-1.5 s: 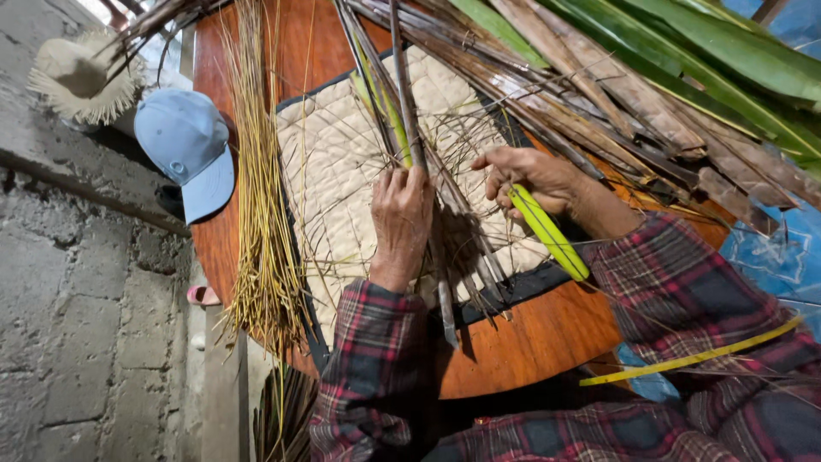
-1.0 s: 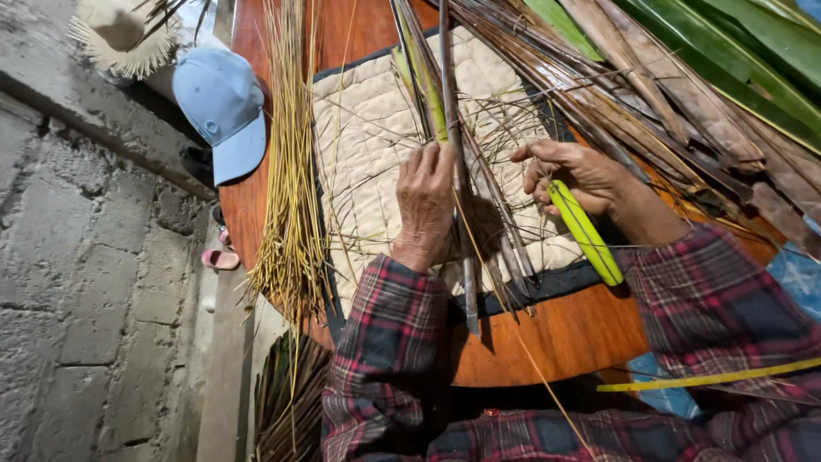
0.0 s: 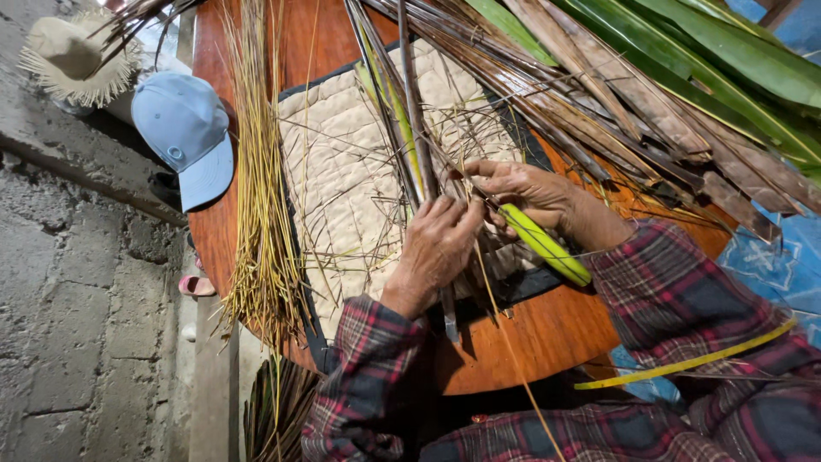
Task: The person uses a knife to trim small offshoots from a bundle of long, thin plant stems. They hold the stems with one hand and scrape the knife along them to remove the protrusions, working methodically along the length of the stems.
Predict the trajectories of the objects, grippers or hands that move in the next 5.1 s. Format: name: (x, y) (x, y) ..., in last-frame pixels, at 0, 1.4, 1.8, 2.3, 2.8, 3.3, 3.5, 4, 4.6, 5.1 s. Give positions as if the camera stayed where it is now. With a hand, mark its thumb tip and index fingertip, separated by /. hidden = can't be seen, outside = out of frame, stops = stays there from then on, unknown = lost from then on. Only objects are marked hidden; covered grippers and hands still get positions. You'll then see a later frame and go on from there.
knife with lime-green handle: (504, 209) (490, 217) (506, 194) (506, 190) (501, 203) (492, 216) stops
thin yellow palm midrib: (494, 304) (411, 263) (413, 213) (426, 188) (450, 178) (446, 183) (445, 182) (443, 183) (447, 184) (450, 192)
left hand: (474, 221)/(480, 207) (221, 447)/(275, 452) (190, 443)/(215, 433) (383, 272)/(389, 247) (444, 179)/(450, 182) (444, 191)/(444, 191) (445, 190)/(445, 190) (446, 192)/(445, 197) (448, 196)/(445, 195) (451, 199)/(450, 199)
right hand: (484, 187)/(467, 175) (465, 197)/(452, 178) (491, 160)/(479, 155) (495, 156)/(483, 145) (483, 178)/(468, 160) (469, 194)/(457, 177) (467, 192)/(455, 175) (469, 194)/(455, 176) (472, 193)/(460, 179) (470, 197)/(460, 185)

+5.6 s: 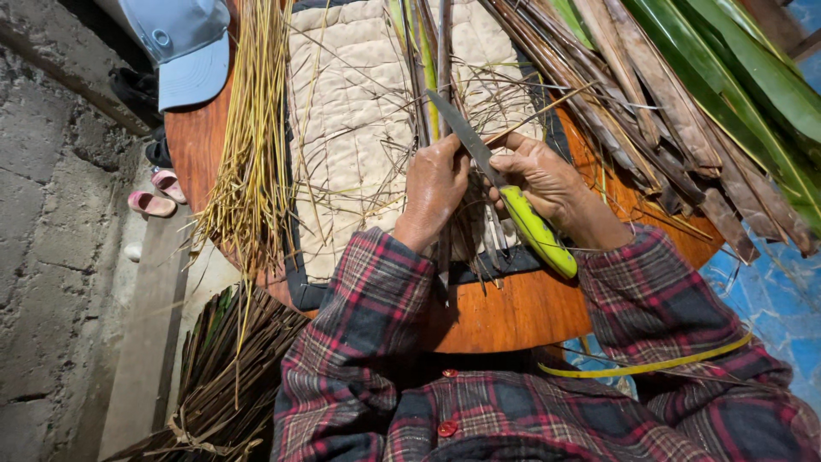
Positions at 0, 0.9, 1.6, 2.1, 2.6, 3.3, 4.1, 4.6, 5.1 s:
knife with lime-green handle: (505, 187) (511, 182) (527, 169) (525, 171) (506, 188) (547, 154) (538, 161) (535, 161) (567, 133)
left hand: (466, 159)/(462, 161) (466, 156)/(467, 162) (460, 158)/(455, 162) (462, 160)/(459, 166) (466, 158)/(462, 163) (459, 157)/(455, 158) (455, 161)/(454, 160) (456, 162)/(454, 161) (445, 160)/(443, 167)
right hand: (487, 162)/(479, 146) (488, 151)/(483, 143) (511, 141)/(507, 134) (510, 138)/(505, 125) (489, 159)/(482, 145) (533, 125)/(530, 114) (525, 132)/(525, 116) (525, 131)/(525, 115) (566, 110)/(567, 94)

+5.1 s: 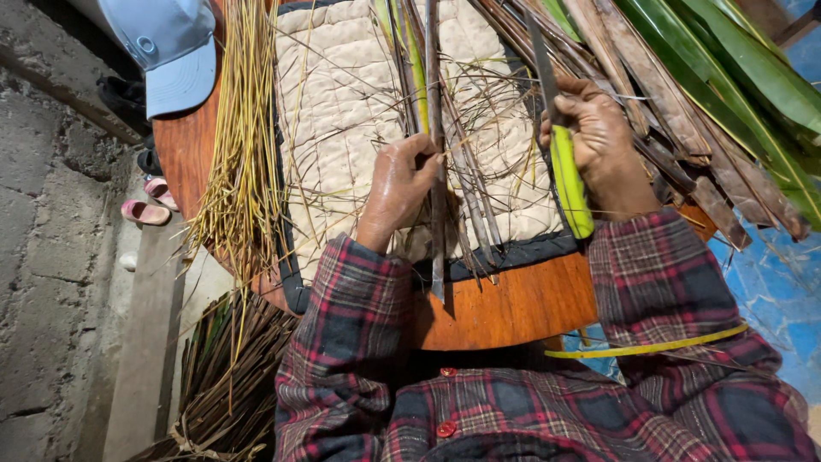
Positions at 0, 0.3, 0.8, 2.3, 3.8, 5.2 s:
knife with lime-green handle: (558, 126) (536, 148) (499, 188) (514, 173) (504, 184) (514, 172)
left hand: (436, 157)/(434, 164) (439, 151)/(436, 149) (447, 155)/(449, 155) (455, 157)/(451, 159) (452, 157)/(453, 162) (454, 156)/(454, 165)
right hand: (556, 102)/(556, 86) (526, 116)/(519, 99) (475, 165)/(463, 134) (491, 145)/(482, 126) (482, 158)/(479, 128) (494, 145)/(491, 125)

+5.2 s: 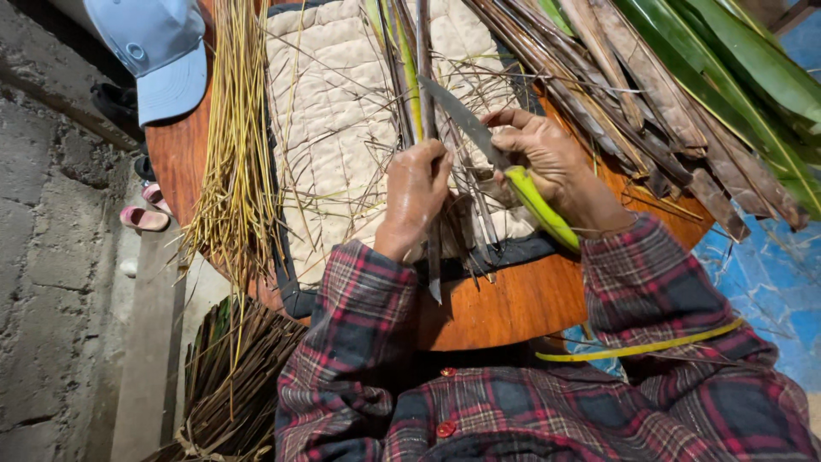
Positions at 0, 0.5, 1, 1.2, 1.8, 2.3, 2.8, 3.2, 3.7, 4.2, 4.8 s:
knife with lime-green handle: (511, 169) (513, 159) (518, 159) (553, 127) (538, 139) (551, 121) (510, 172) (497, 184) (541, 131) (541, 144) (508, 188)
thin yellow palm midrib: (459, 149) (457, 149) (454, 148) (454, 146) (458, 146) (458, 147) (452, 147) (448, 148) (452, 143) (457, 136) (392, 119)
left hand: (450, 155)/(450, 164) (446, 160)/(447, 167) (441, 155)/(441, 161) (438, 153)/(437, 162) (439, 155)/(430, 168) (445, 155)/(431, 174) (440, 157)/(442, 159) (438, 156)/(436, 163) (433, 150)/(429, 159) (427, 152)/(428, 150) (414, 128)/(411, 122)
right hand: (490, 143)/(486, 122) (494, 136)/(492, 117) (503, 124)/(501, 113) (553, 100)/(548, 85) (531, 105)/(525, 81) (549, 88)/(552, 69) (493, 145)/(483, 123) (471, 160)/(462, 137) (545, 99)/(541, 89) (520, 108)/(521, 111) (476, 172)/(473, 161)

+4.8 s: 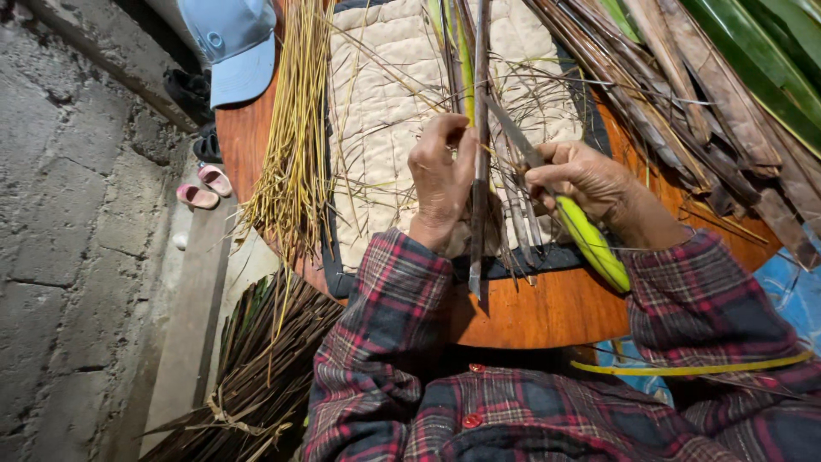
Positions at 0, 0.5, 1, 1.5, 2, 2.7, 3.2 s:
knife with lime-green handle: (558, 195) (560, 196) (554, 196) (563, 173) (563, 175) (564, 182) (559, 182)
thin yellow palm midrib: (449, 118) (378, 124) (332, 127) hidden hidden hidden hidden
long folded brown palm leaflet: (481, 99) (481, 99) (481, 99) (481, 99) (491, 108) (476, 73) (458, 73)
left hand: (470, 128)/(468, 122) (392, 124)/(372, 98) (334, 146)/(335, 128) (360, 177)/(350, 158) (496, 230)/(491, 209) (460, 192)/(460, 160) (443, 160)/(446, 148)
right hand: (527, 176)/(524, 165) (530, 169)/(525, 164) (532, 176)/(524, 161) (550, 147)/(550, 126) (548, 152)/(549, 108) (555, 168)/(542, 121) (554, 170)/(542, 122)

